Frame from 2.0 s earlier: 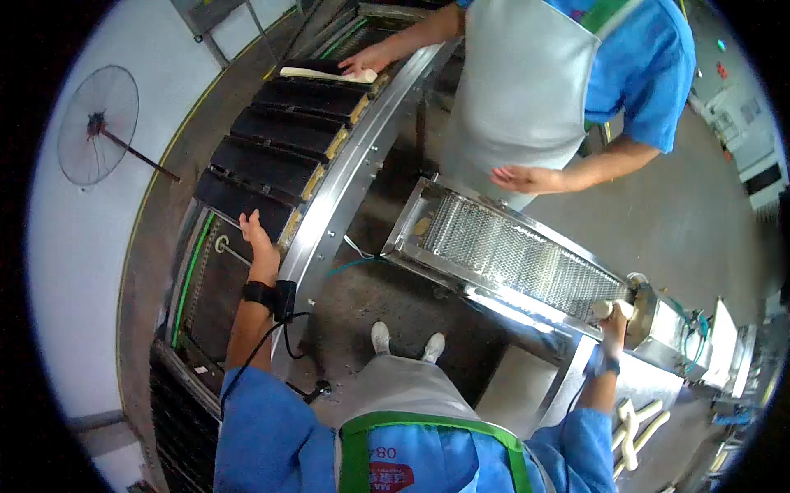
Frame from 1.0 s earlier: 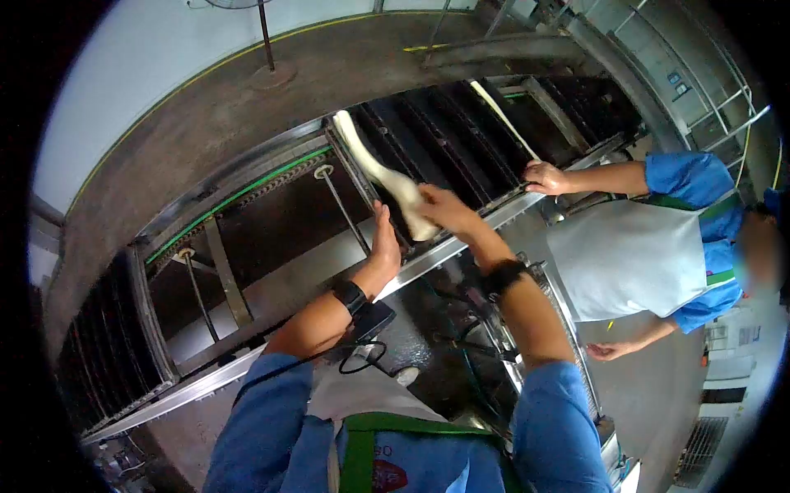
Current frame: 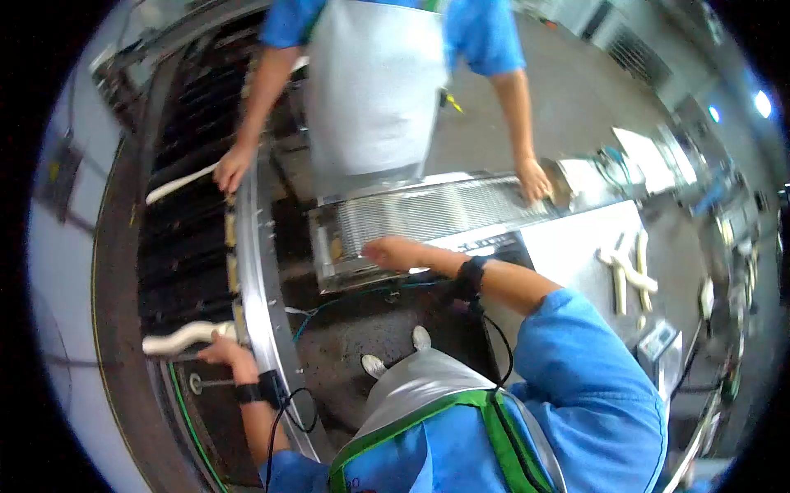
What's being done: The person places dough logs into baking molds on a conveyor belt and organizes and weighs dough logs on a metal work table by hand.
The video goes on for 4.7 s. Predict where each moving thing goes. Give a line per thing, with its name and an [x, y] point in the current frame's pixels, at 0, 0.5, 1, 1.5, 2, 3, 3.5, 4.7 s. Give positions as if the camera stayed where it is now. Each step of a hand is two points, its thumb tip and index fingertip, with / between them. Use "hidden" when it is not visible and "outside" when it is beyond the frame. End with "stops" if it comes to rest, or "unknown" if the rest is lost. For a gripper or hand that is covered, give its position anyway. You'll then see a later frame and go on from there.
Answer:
dough log: hidden hidden hidden hidden [552, 189] [530, 211] [460, 133] [173, 303]
black five-slot baking mold: [189, 259] [189, 247] [189, 242] [187, 241] [188, 246] [185, 264] [168, 282] [174, 261]
left hand: [212, 331]/[203, 348] [198, 321]/[187, 342] [191, 317]/[182, 335] [188, 315]/[183, 330] [194, 327]/[190, 339] [195, 343]/[187, 350] [195, 350]/[187, 356] [199, 351]/[193, 352]
right hand: [376, 263]/[363, 254] [547, 240]/[544, 237] [542, 244]/[542, 242] [543, 244]/[543, 240] [541, 244]/[541, 239] [527, 214]/[527, 208] [515, 130]/[492, 133] [182, 311]/[188, 296]

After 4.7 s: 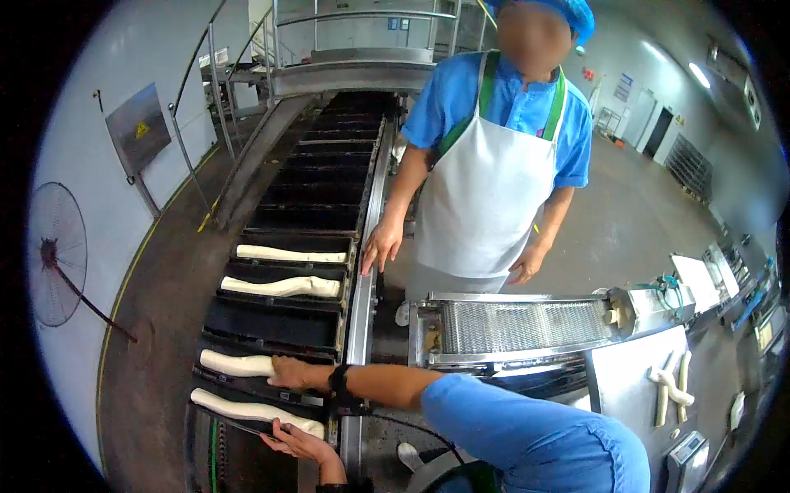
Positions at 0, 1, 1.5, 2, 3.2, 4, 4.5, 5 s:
dough log: [253, 366] outside stops
dough log: hidden [606, 309] [606, 309] [571, 315] [250, 470] stops
black five-slot baking mold: [272, 330] [275, 329] [265, 325] [268, 330] [277, 322] [255, 464] stops
left hand: [285, 427]/[274, 424] [284, 430]/[272, 428] [272, 424]/[268, 427] [267, 436]/[261, 436] [307, 338]/[303, 336] [297, 269]/[292, 268] [402, 231]/[392, 215] [397, 270]/[380, 248]
right hand: [269, 382]/[275, 366] [567, 316]/[566, 303] [601, 330]/[608, 316] [596, 318]/[595, 306] [408, 261]/[402, 259] [532, 231]/[528, 238] [579, 261]/[577, 266] [606, 276]/[604, 281]

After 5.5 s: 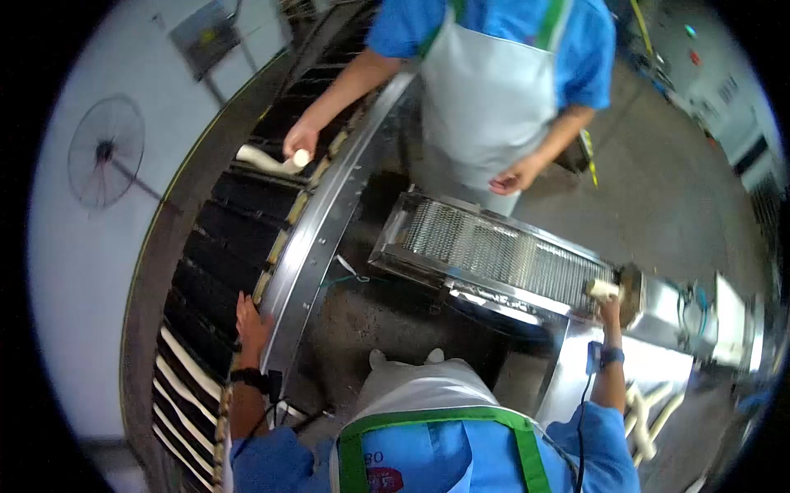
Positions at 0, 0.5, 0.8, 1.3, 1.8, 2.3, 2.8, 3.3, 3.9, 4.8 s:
dough log: [602, 290] [586, 282] [578, 280] [539, 246] [251, 153] [253, 198] [264, 204] [258, 207] [244, 220] [244, 220]
black five-slot baking mold: [296, 111] [296, 111] [296, 111] [236, 190] [216, 191] [217, 181] [224, 189] [225, 189] [292, 194] [300, 174]
left hand: [268, 317]/[247, 297] [247, 337]/[235, 332] [244, 311]/[232, 306] [249, 242]/[246, 249] [252, 248]/[242, 255] [249, 243]/[240, 247] [249, 241]/[240, 244] [246, 242]/[239, 243] [262, 249]/[263, 248] [248, 247]/[252, 251]
right hand: [597, 300]/[608, 292] [604, 295]/[613, 284] [603, 286]/[612, 279] [550, 247]/[553, 235] [243, 158]/[252, 148] [267, 216]/[270, 203] [267, 216]/[256, 204] [270, 225]/[271, 212] [497, 293]/[504, 285] [558, 347]/[573, 351]

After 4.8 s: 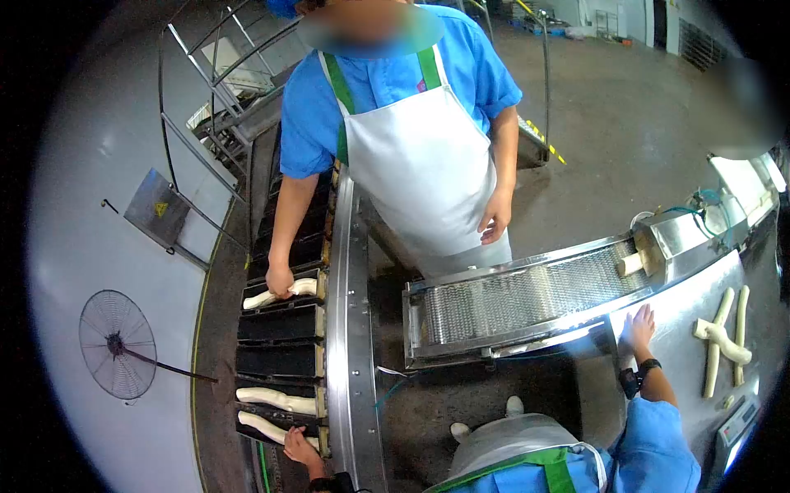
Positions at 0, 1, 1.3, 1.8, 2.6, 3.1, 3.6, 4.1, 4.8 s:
dough log: [631, 264] [583, 282] [445, 279] [248, 373] [260, 382] [261, 381] [271, 387] stops
black five-slot baking mold: [280, 362] [270, 375] [248, 387] [223, 394] [222, 397] [234, 395] [274, 386] [273, 388] [261, 407]
left hand: [294, 432]/[300, 433] [287, 444]/[294, 443] [280, 445]/[287, 445] [271, 450]/[277, 449] [277, 450]/[282, 448] [281, 451]/[286, 448] [284, 450]/[287, 444] [286, 453]/[289, 450] [283, 464]/[288, 460]
right hand: [630, 319]/[644, 308] [607, 276]/[599, 261] [473, 273]/[470, 260] [276, 356]/[270, 343] [285, 387]/[276, 379] [297, 390]/[295, 383] [482, 341]/[483, 327] [592, 329]/[596, 324] [567, 320]/[568, 311]

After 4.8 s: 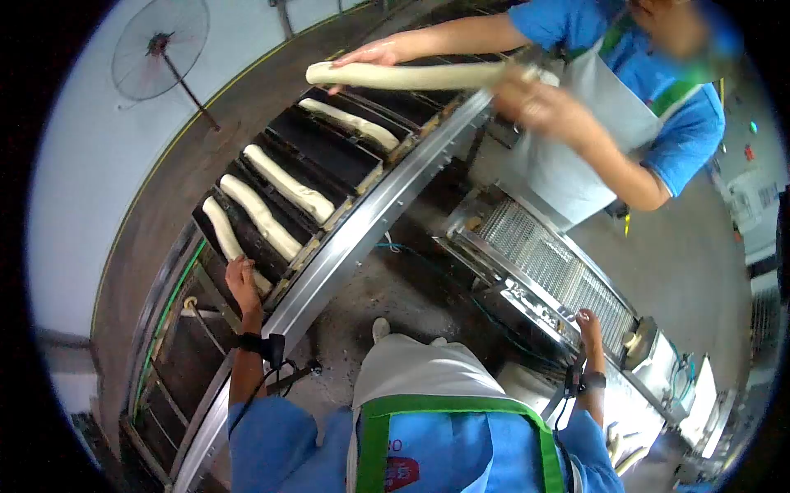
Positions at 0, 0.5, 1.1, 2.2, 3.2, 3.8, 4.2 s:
dough log: [413, 76] [413, 76] [317, 147] [315, 151] [315, 151] hidden hidden
dough log: hidden hidden hidden hidden [637, 243] [637, 243] [612, 241]
black five-slot baking mold: [293, 182] [291, 176] [298, 142] [333, 134] [312, 217] hidden hidden
left hand: [245, 264]/[251, 263] [248, 255]/[247, 252] [309, 138]/[307, 143] [341, 196]/[336, 189] [471, 82]/[463, 84] [431, 103]/[430, 92] [429, 93]/[429, 99]
right hand: [576, 316]/[580, 311] [552, 286]/[556, 279] [355, 185]/[352, 173] [413, 162]/[407, 160] [603, 248]/[604, 243] [608, 266]/[611, 261] [627, 265]/[633, 254]

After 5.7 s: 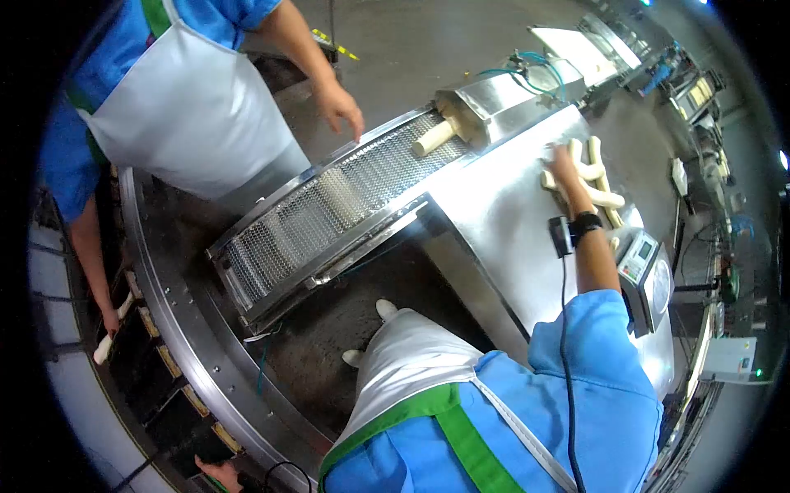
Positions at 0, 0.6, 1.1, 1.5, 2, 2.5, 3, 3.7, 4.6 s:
dough log: [434, 137] [413, 151] [386, 149] [298, 159] [92, 419] [207, 473] [199, 459] [215, 457] [215, 457]
left hand: [214, 455]/[191, 449] [208, 451]/[192, 448] [202, 456]/[196, 451] [217, 459]/[203, 455] [203, 465]/[206, 457] [212, 479]/[211, 458] [210, 463]/[206, 446] [212, 453]/[220, 449] [213, 461]/[215, 455]
right hand: [539, 159]/[548, 145] [444, 131]/[442, 124] [420, 138]/[415, 126] [293, 141]/[291, 169] unknown

